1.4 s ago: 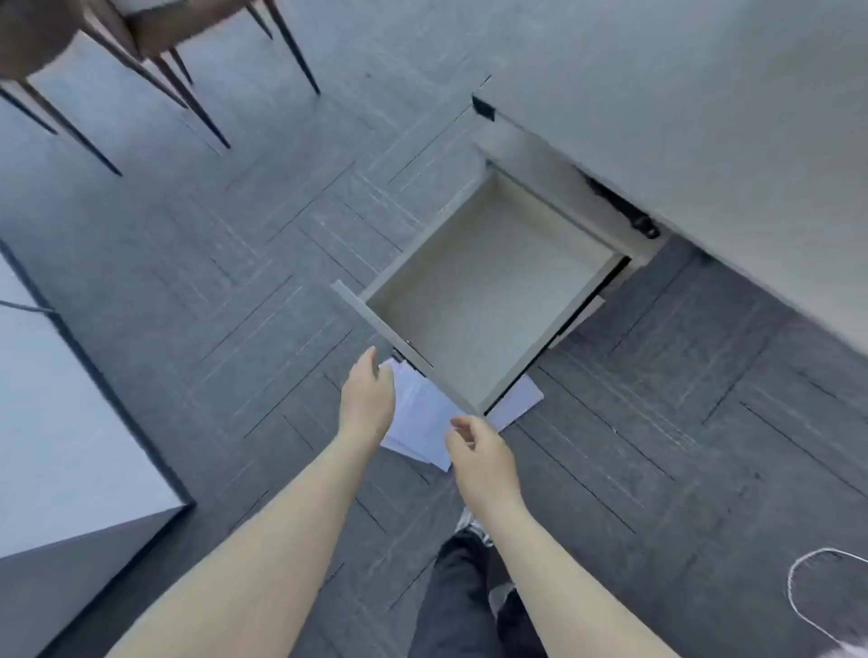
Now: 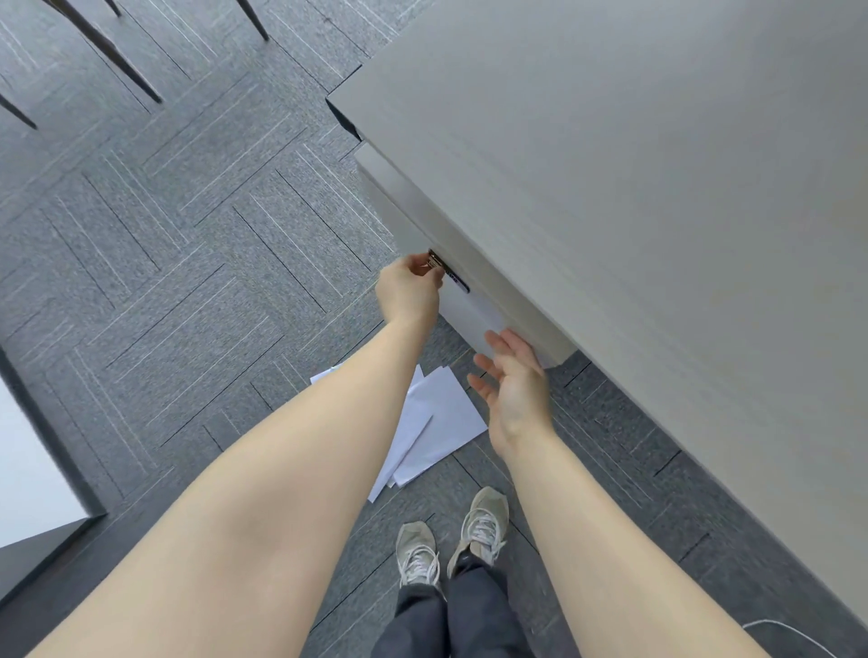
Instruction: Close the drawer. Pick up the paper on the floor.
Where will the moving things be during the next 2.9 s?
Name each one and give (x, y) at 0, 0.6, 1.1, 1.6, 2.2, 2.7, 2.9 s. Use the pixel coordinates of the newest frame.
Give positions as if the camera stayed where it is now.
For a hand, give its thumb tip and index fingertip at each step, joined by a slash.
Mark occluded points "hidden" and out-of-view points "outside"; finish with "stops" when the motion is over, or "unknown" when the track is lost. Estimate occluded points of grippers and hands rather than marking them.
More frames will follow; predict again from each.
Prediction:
stack of white paper sheets: (418, 421) (418, 421) (418, 421) (418, 421) (405, 402) (410, 393) (410, 394)
left hand: (439, 275)/(436, 262) (435, 258)/(428, 273) (357, 343)/(358, 329) (307, 420)/(302, 424) (341, 406)/(331, 403) (356, 389)/(341, 366) (358, 402)/(358, 392)
right hand: (497, 349)/(499, 330) (495, 360)/(499, 329) (454, 381)/(475, 361) (382, 473)/(392, 467) (412, 446)/(421, 445) (404, 430)/(417, 442) (390, 423)/(397, 431)

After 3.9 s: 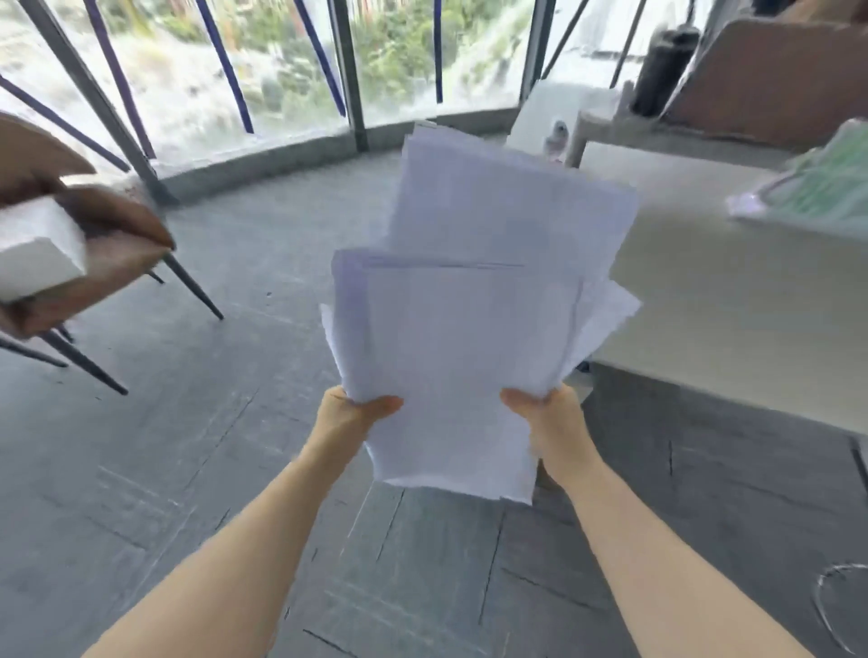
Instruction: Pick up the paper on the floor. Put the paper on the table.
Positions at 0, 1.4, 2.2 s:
stack of white paper sheets: (468, 319) (663, 191) (531, 212)
left hand: (405, 410)/(396, 400) (629, 223)/(614, 209) (492, 219)/(483, 220)
right hand: (501, 395)/(496, 377) (694, 229)/(689, 224) (557, 224)/(557, 227)

